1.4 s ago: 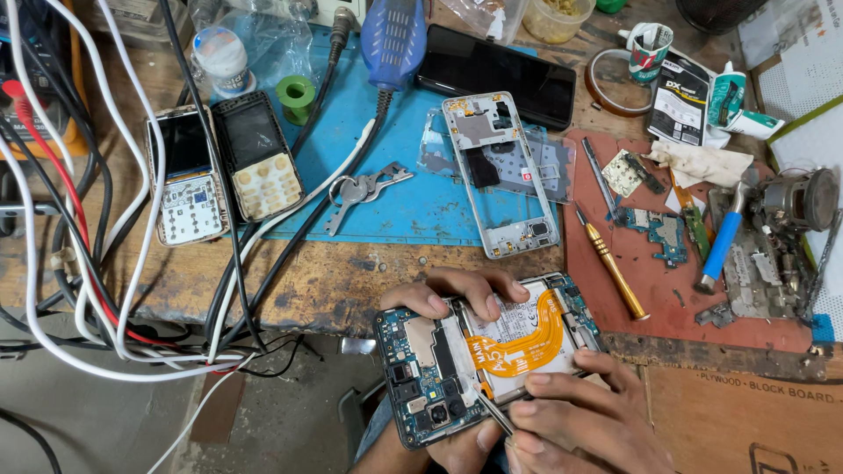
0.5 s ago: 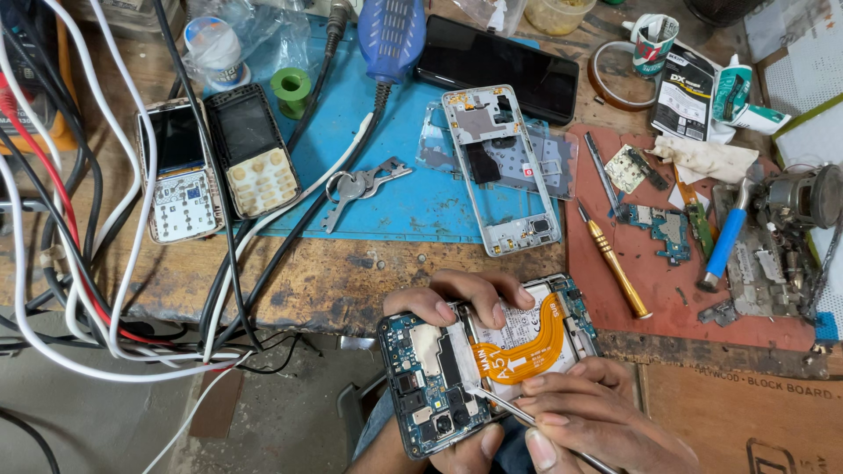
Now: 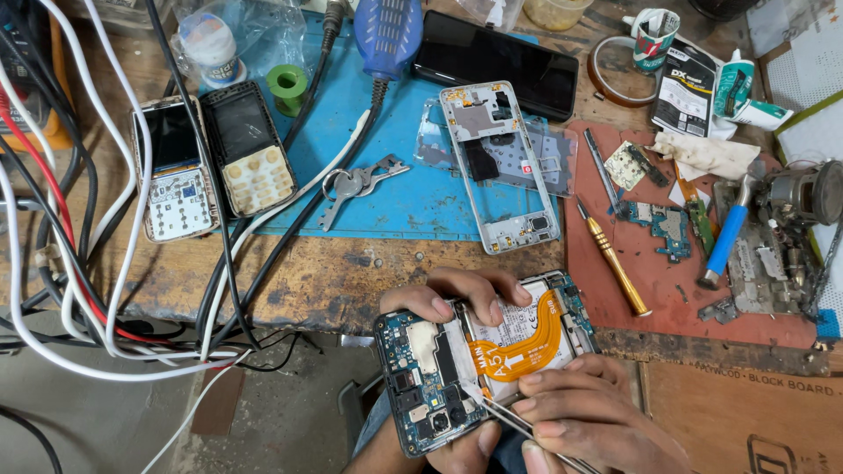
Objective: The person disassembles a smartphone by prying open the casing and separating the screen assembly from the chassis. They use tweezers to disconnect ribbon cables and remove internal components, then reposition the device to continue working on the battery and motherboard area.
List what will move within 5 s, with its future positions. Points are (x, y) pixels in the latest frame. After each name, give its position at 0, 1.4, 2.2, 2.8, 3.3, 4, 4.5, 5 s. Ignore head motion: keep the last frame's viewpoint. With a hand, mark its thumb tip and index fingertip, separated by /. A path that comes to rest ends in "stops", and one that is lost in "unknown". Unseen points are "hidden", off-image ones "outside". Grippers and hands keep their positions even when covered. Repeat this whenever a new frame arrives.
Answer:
opened smartphone with orange ribbon cable: (485, 361) (446, 276) (420, 290) (444, 298) (435, 254) (467, 316) (488, 366) (510, 337)
metal tweezers: (540, 437) (624, 367) (552, 422) (591, 413) (583, 371) (715, 388) (770, 402) (660, 447)
left hand: (503, 397)/(446, 315) (359, 282)/(462, 216) (358, 318)/(431, 201) (407, 288)/(427, 234) (340, 224)/(439, 178) (381, 279)/(512, 266) (410, 346)/(541, 338) (458, 362)/(519, 315)
right hand: (545, 446)/(567, 439) (564, 347)/(600, 339) (484, 411)/(519, 412) (506, 402)/(556, 398) (517, 358)/(554, 327) (683, 379)/(678, 325) (713, 384)/(681, 383) (565, 332)/(637, 369)

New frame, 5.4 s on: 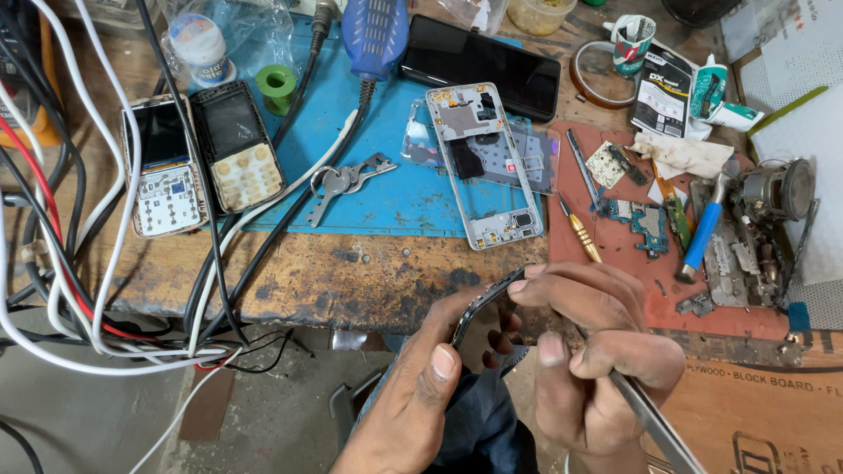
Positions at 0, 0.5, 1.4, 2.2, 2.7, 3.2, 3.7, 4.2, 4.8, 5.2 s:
opened smartphone with orange ribbon cable: (485, 319) (486, 333) (453, 356) (460, 394) (465, 401) (467, 425) (464, 427) (467, 424) (460, 402) (474, 377)
metal tweezers: (640, 406) (684, 370) (641, 344) (612, 422) (617, 429) (654, 416) (634, 380) (613, 379) (593, 389) (595, 424)
left hand: (441, 335)/(493, 299) (450, 368)/(496, 306) (392, 339)/(485, 310) (395, 386)/(495, 366) (399, 402)/(491, 375) (407, 423)/(498, 408) (413, 417)/(499, 414) (412, 421)/(487, 415) (429, 401)/(493, 394) (488, 409)/(502, 355)
right hand: (546, 329)/(593, 349) (566, 364)/(587, 320) (597, 345)/(640, 324) (649, 438)/(594, 404) (684, 445)/(643, 407) (600, 406)/(591, 343) (574, 398)/(603, 372) (568, 408)/(592, 381) (533, 410)/(562, 379) (547, 421)/(565, 405)

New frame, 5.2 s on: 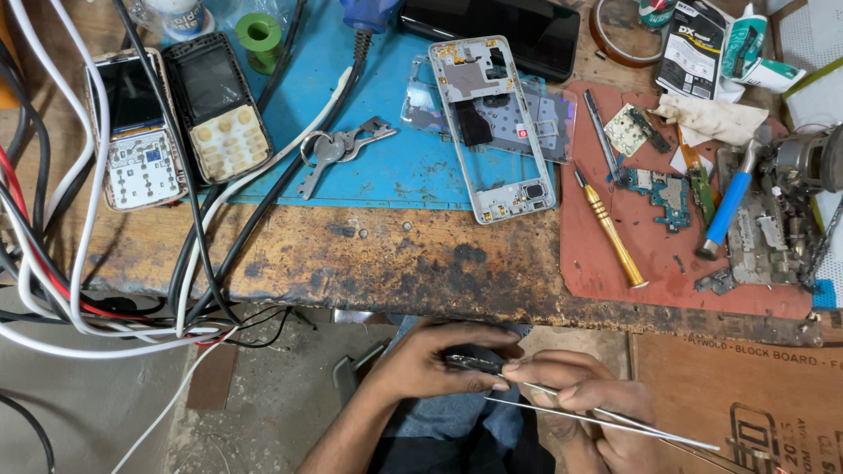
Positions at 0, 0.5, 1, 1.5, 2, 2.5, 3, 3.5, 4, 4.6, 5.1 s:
opened smartphone with orange ribbon cable: (474, 361) (478, 378) (478, 375) (478, 376) (472, 377) (474, 378) (473, 391) (460, 382) (429, 381) (427, 380) (422, 377)
metal tweezers: (603, 416) (581, 432) (583, 403) (577, 417) (564, 455) (599, 458) (596, 397) outside outside (530, 468) (506, 454)
left hand: (488, 393)/(504, 336) (520, 410)/(473, 364) (516, 417)/(479, 376) (513, 423)/(488, 386) (512, 412)/(481, 375) (510, 413)/(486, 377) (507, 428)/(481, 395) (492, 410)/(455, 373) (470, 406)/(446, 403) (446, 422)/(430, 396) (441, 392)/(415, 392)
right hand: (552, 410)/(572, 395) (518, 416)/(536, 406) (528, 401)/(544, 385) (515, 409)/(522, 397) (535, 439)/(551, 425) (545, 436)/(567, 425) (550, 416)/(571, 394) (530, 448)/(566, 444) (492, 445)/(511, 445) (481, 436)/(505, 431) (466, 436)/(494, 426)

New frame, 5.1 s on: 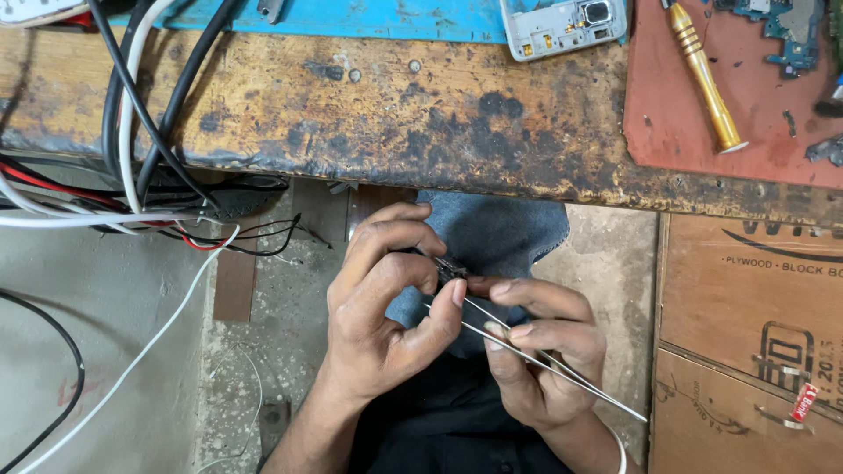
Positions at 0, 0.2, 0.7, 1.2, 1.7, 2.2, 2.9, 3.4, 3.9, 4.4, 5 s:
opened smartphone with orange ribbon cable: (440, 267) (446, 267) (447, 269) (450, 264) (448, 264) (446, 261) (444, 265) (435, 250) (437, 258) stops
metal tweezers: (543, 358) (525, 368) (547, 369) (542, 378) (558, 349) (555, 362) (560, 319) (556, 340) (557, 308) (558, 360) (554, 363)
left hand: (463, 285)/(430, 284) (465, 286)/(432, 285) (460, 281)/(425, 276) (458, 276)/(423, 274) (460, 277)/(432, 267) (460, 272)/(423, 274) (464, 271)/(424, 276) (456, 256)/(430, 255) (459, 258)/(432, 271) (447, 234)/(430, 254) (422, 225)/(414, 245)
right hand: (493, 336)/(529, 326) (478, 342)/(526, 342) (497, 348)/(540, 339) (488, 345)/(533, 348) (510, 335)/(548, 323) (511, 339)/(544, 331) (517, 310)/(545, 298) (520, 326)/(553, 317) (517, 305)/(542, 289) (520, 333)/(560, 337) (512, 333)/(549, 333)

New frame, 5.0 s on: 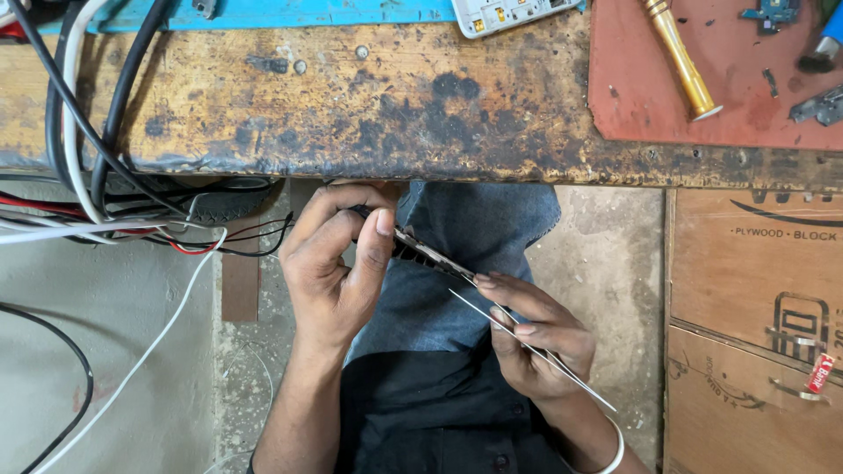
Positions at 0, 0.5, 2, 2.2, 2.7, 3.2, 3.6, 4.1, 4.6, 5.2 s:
opened smartphone with orange ribbon cable: (414, 248) (412, 247) (398, 245) (397, 242) (401, 237) (402, 233) (396, 233) (352, 262) (326, 320) (332, 340)
metal tweezers: (535, 345) (515, 353) (516, 285) (517, 272) (522, 296) (526, 314) (535, 268) (563, 366) (557, 390) (568, 409)
left hand: (389, 212)/(384, 233) (408, 224)/(379, 239) (412, 254)/(359, 260) (414, 248)/(359, 255) (417, 239)/(358, 227) (411, 239)/(353, 216) (402, 233)/(341, 226) (324, 268)/(270, 250) (269, 338)/(229, 283) (260, 344)/(234, 288)
right hand: (492, 317)/(527, 315) (475, 319)/(509, 323) (484, 283)/(500, 272) (488, 275)/(502, 265) (488, 283)/(512, 275) (492, 302)/(515, 294) (504, 273)/(520, 262) (525, 350)/(555, 338) (517, 377)/(544, 367) (526, 393)/(555, 383)

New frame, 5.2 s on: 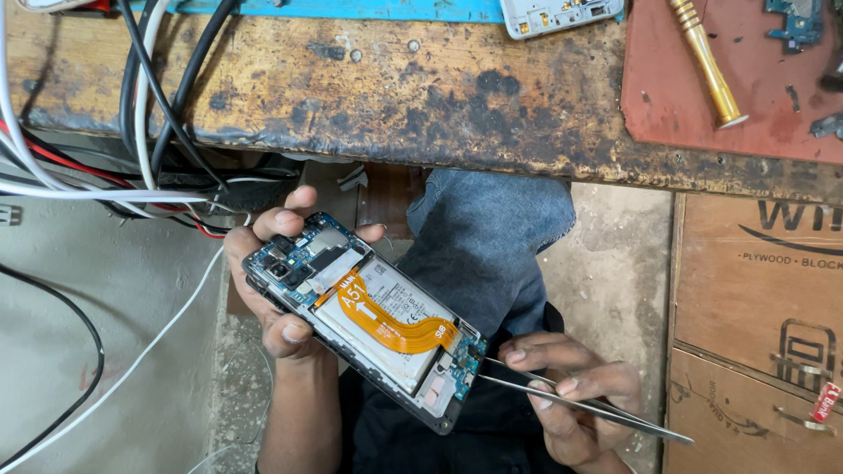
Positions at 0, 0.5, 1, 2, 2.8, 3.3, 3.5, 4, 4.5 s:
opened smartphone with orange ribbon cable: (366, 321) (396, 308) (479, 284) (479, 272) (478, 269) (490, 297) (526, 332) (507, 349) (509, 344)
metal tweezers: (586, 403) (597, 377) (625, 362) (592, 338) (582, 330) (643, 397) (623, 407) (622, 402) (616, 391)
left hand: (302, 318)/(276, 265) (323, 277)/(319, 231) (386, 248)/(396, 250) (501, 312)/(478, 273) (506, 300)/(465, 253) (511, 338)/(479, 275) (525, 388)/(513, 313) (506, 384)/(495, 311) (500, 392)/(490, 313)
right hand: (545, 388)/(573, 378) (548, 377)/(535, 371) (520, 325)/(581, 329) (525, 309)/(565, 322) (528, 310)/(568, 324) (508, 392)/(594, 357) (502, 433)/(615, 400) (502, 422)/(598, 375) (500, 414)/(579, 359)

